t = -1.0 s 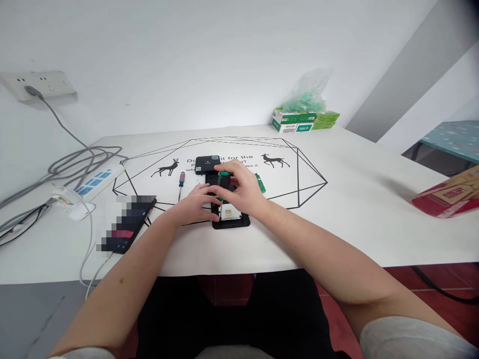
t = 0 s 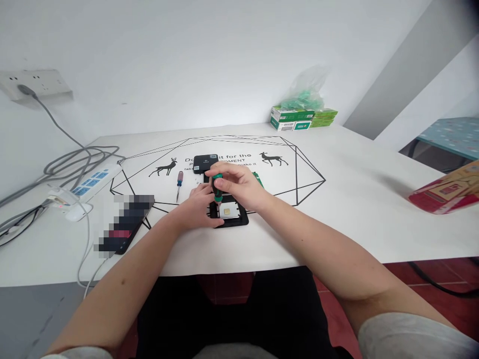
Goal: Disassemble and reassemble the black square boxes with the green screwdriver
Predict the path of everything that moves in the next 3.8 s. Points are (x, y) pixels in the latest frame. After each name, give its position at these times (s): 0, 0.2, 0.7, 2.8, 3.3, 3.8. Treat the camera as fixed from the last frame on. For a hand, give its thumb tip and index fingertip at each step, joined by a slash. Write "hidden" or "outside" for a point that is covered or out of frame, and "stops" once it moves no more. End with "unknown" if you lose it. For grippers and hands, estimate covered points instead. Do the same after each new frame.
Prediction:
left hand: (222, 222)/(222, 206) (222, 222)/(222, 205) (221, 223)/(220, 203) (217, 216)/(220, 189) (217, 216)/(216, 195) unknown
right hand: (214, 183)/(207, 176) (216, 178)/(203, 177) (220, 173)/(213, 175) (211, 184)/(220, 170) (227, 173)/(209, 171) (212, 181)/(213, 163)

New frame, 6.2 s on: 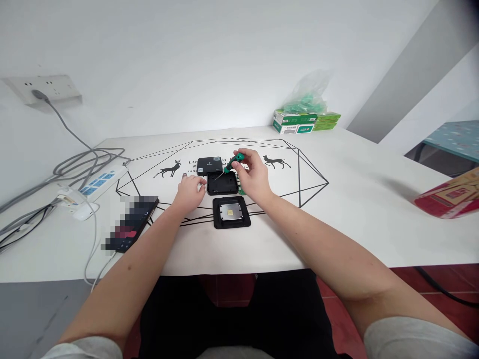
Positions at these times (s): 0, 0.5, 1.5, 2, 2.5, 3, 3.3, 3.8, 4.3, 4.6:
green and black screwdriver: (231, 165) (228, 166) (241, 174) (242, 176) (242, 175) (244, 182) (241, 182) stops
left hand: (202, 187)/(206, 187) (203, 185)/(205, 189) (225, 217)/(221, 207) (226, 223)/(224, 206) stops
right hand: (233, 163)/(236, 153) (230, 164)/(235, 153) (236, 175)/(234, 166) (235, 175)/(235, 166) (233, 178)/(240, 167) (237, 179)/(246, 172) (241, 172)/(232, 175) (238, 175)/(241, 172) (241, 171)/(237, 169) (243, 166)/(243, 170)

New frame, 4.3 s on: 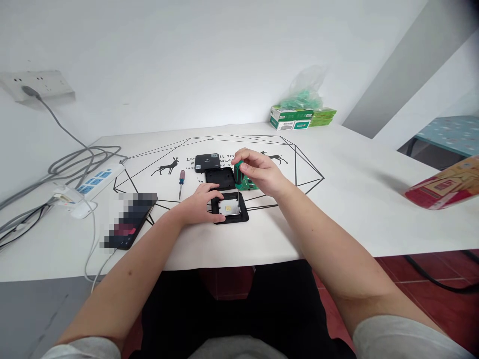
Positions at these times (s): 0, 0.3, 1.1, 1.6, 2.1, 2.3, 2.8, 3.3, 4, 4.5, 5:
green and black screwdriver: (239, 175) (238, 174) (241, 171) (243, 171) (242, 171) (243, 170) (244, 171) (244, 171) (239, 168) (235, 165) (273, 152)
left hand: (223, 221)/(223, 203) (224, 220)/(223, 203) (224, 221)/(223, 203) (224, 220)/(223, 203) (224, 220)/(223, 203) (223, 220)/(222, 203) (224, 220)/(222, 203) (224, 220)/(223, 203) (223, 220)/(222, 203) (213, 189)/(213, 193) (194, 182)/(200, 176)
right hand: (238, 166)/(234, 165) (240, 161)/(240, 166) (243, 160)/(240, 163) (239, 165)/(233, 160) (238, 163)/(244, 163) (234, 169)/(248, 160) (246, 158)/(239, 161) (235, 165)/(237, 160) (232, 166)/(232, 155) (236, 155)/(243, 147) (271, 138)/(272, 126)

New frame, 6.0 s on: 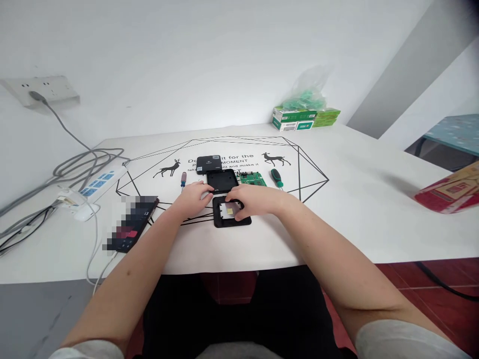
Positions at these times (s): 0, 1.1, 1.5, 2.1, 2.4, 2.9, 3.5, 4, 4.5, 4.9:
silver metal plate with yellow pad: (231, 210) (257, 206) stops
green circuit board: (252, 179) (252, 179) (248, 181) (246, 170) (220, 176) (219, 182) (219, 183) (223, 182) stops
left hand: (210, 195)/(214, 192) (212, 196)/(214, 195) (212, 196)/(214, 196) (213, 194)/(214, 191) (216, 189)/(213, 180) (216, 190)/(214, 188) (215, 192)/(211, 190) (215, 191)/(210, 191) (215, 192)/(216, 194) (213, 192)/(214, 187)
right hand: (238, 220)/(230, 209) (261, 210)/(255, 201) (257, 193)/(256, 195) (249, 169)/(254, 169) (230, 183)/(234, 183) (225, 188)/(227, 191) (225, 191)/(224, 192) (230, 189)/(236, 187) (231, 186)/(232, 187) (256, 211)/(258, 196)

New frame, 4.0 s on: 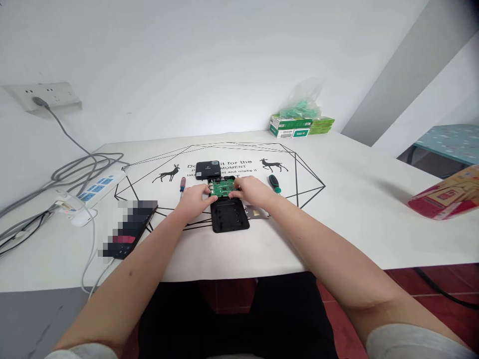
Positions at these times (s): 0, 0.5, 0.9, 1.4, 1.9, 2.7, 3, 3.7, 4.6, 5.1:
green and black screwdriver: (275, 184) (275, 184) (275, 184) (275, 184) (275, 184) (275, 184) (275, 184) (275, 184) (242, 172) (240, 173)
silver metal plate with yellow pad: (257, 212) (257, 212) (257, 212) (257, 212) (254, 208) (228, 213) stops
left hand: (215, 197)/(210, 197) (215, 197)/(216, 199) (213, 197)/(213, 192) (214, 197)/(214, 191) (223, 228)/(224, 196) (221, 218)/(215, 187) (221, 218)/(214, 188) (201, 195)/(202, 191) (214, 190)/(210, 196) (221, 202)/(215, 207)
right hand: (230, 195)/(235, 192) (231, 192)/(232, 192) (255, 217)/(258, 202) (261, 221)/(259, 206) (260, 219)/(253, 203) (229, 223)/(231, 215) (229, 229)/(228, 216) (234, 191)/(236, 186) (243, 158)/(248, 156) (240, 162)/(244, 157)

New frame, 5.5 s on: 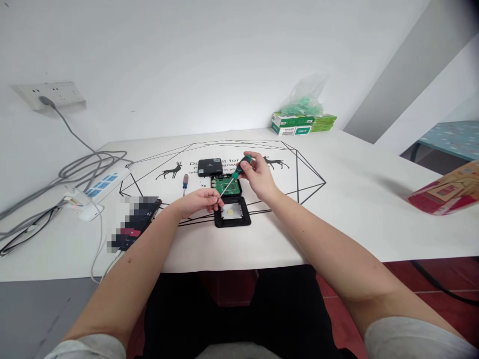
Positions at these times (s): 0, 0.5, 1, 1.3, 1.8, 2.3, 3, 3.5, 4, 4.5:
green and black screwdriver: (239, 170) (238, 171) (233, 171) (230, 174) (225, 176) (221, 176) (226, 175) (228, 175) (232, 177) (229, 175)
left hand: (223, 201)/(216, 204) (224, 201)/(217, 204) (222, 205)/(220, 206) (221, 206)/(220, 207) (221, 206)/(219, 208) (208, 189)/(209, 192) (205, 191)/(207, 185) stops
right hand: (240, 160)/(243, 155) (239, 162)/(242, 155) (233, 174)/(229, 154) (229, 179)/(222, 159) (223, 178)/(217, 162) (227, 173)/(218, 163) (233, 174)/(221, 165) (237, 170)/(223, 163) (226, 175)/(236, 169) (230, 175)/(225, 166)

